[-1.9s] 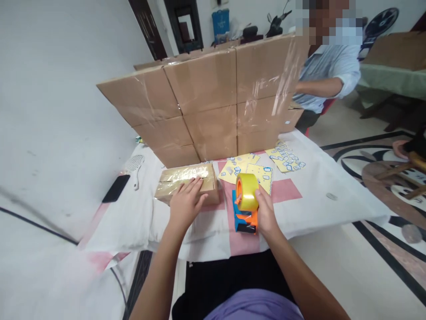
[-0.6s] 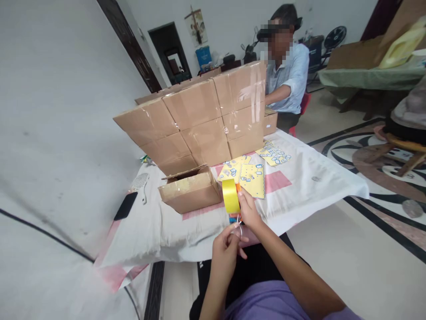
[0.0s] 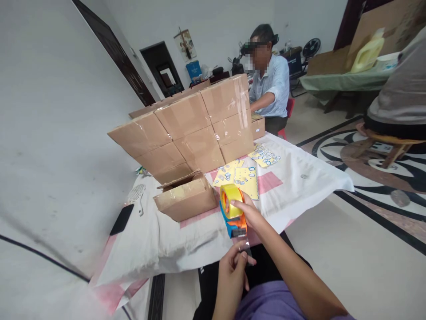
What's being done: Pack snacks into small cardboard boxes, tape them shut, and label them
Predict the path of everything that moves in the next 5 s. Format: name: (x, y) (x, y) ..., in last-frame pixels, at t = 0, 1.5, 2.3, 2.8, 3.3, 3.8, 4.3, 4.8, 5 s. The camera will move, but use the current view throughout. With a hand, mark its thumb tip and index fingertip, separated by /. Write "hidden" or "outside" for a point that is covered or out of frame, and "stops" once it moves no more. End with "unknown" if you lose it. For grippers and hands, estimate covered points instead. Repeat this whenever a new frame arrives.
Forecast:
blue and orange tape dispenser with yellow roll: (233, 210) (277, 255) (277, 177) (273, 169) stops
strip of clear tape: (242, 246) (195, 248) (176, 217) (216, 213) (183, 207) (187, 185) (190, 186) hidden hidden
left hand: (248, 249)/(248, 244) (184, 240)/(186, 235) (181, 218)/(187, 216) (212, 213)/(211, 203) (182, 187)/(179, 175) (184, 194)/(183, 186) (202, 196)/(191, 186) (207, 191)/(200, 180) (208, 194)/(201, 182)
right hand: (231, 201)/(228, 197) (286, 228)/(267, 237) (276, 164)/(282, 160) (222, 214)/(223, 219) (190, 202)/(199, 205) (186, 179)/(192, 180) (190, 179)/(196, 183) (216, 156)/(223, 159) (240, 179)/(239, 179)

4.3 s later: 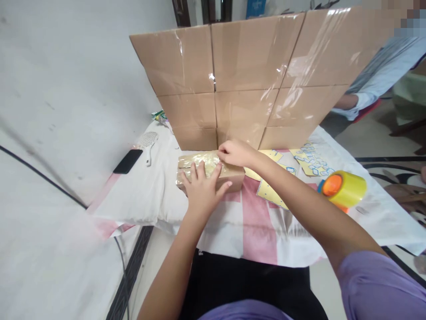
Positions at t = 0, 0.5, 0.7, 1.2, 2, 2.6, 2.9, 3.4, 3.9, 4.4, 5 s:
small cardboard box with tape-covered flaps: (210, 172) (204, 173) (204, 172) (203, 174) stops
small blue-bordered white label: hidden hidden hidden hidden hidden (309, 148) (310, 165) (318, 192) (325, 199) (314, 199) (304, 194)
left hand: (228, 182)/(218, 164) (237, 179)/(232, 161) (236, 181)/(232, 163) (235, 184)/(231, 166) (238, 182)/(235, 162) (248, 184)/(249, 171) (302, 178)/(305, 165) (312, 187)/(317, 191) (315, 204)/(326, 202) (309, 196)/(314, 203) (299, 189)/(300, 198)
right hand: (220, 155)/(225, 161) (262, 137)/(267, 144) (274, 177)/(272, 175) (278, 177)/(275, 180) (303, 163)/(303, 160) (311, 152)/(309, 156) (313, 169)/(318, 176) (325, 185)/(319, 196) (333, 196)/(325, 207) (321, 198)/(317, 209) (317, 200)/(309, 210)

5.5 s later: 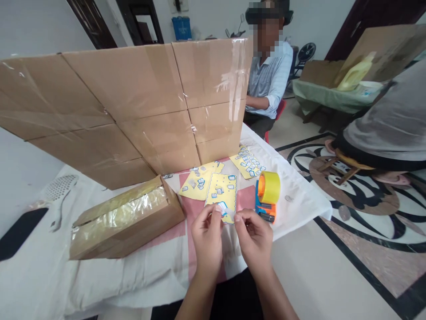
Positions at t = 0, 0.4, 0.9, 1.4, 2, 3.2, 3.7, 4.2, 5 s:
small blue-bordered white label: (221, 209) (216, 206) (189, 215) (196, 229) (198, 248) (203, 233) (200, 223) (200, 228) (194, 226)
left hand: (219, 206)/(222, 213) (211, 204)/(216, 208) (189, 215)/(190, 216) (192, 231)/(198, 229) (197, 254)/(198, 244) (201, 240)/(198, 231) (193, 232)/(193, 232) (202, 233)/(198, 219) (195, 231)/(194, 220)
right hand: (235, 216)/(233, 224) (236, 217)/(234, 222) (248, 140)/(250, 139) (234, 159)/(238, 154) (195, 254)/(192, 246) (198, 239)/(206, 239) (203, 220)/(206, 228) (199, 221)/(200, 230) (201, 224)/(205, 232)

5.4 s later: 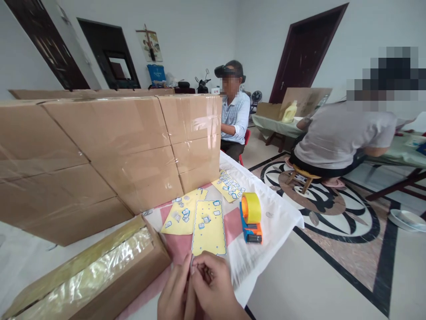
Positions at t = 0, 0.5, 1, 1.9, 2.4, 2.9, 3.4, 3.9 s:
small cardboard box with tape-covered flaps: (93, 278) (93, 278) (93, 278) (86, 290) (85, 287) (86, 288) (84, 289) (90, 274)
small blue-bordered white label: (186, 268) (189, 269) (189, 267) (153, 250) (152, 253) (152, 253) (151, 253) hidden
left hand: (190, 277)/(190, 254) (184, 278)/(188, 271) (183, 281)/(189, 269) (51, 316)/(58, 285) (54, 317)/(61, 282) (52, 318)/(61, 284) (53, 317)/(61, 284) (63, 300)/(69, 273)
right hand: (191, 271)/(190, 276) (201, 267)/(192, 267) (193, 266)/(194, 269) (152, 247)/(160, 248) (147, 250)/(157, 258) (149, 251)/(157, 259) (152, 253)/(154, 255) (156, 256)/(144, 244)

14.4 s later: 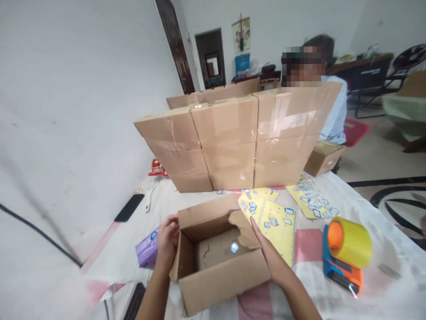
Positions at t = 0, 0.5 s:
small cardboard box with notched flaps: (218, 253) (208, 252)
purple snack pack: (148, 248) (159, 247)
left hand: (175, 222)/(179, 219) (157, 260)/(155, 239)
right hand: (245, 256)/(251, 217) (247, 245)/(246, 217)

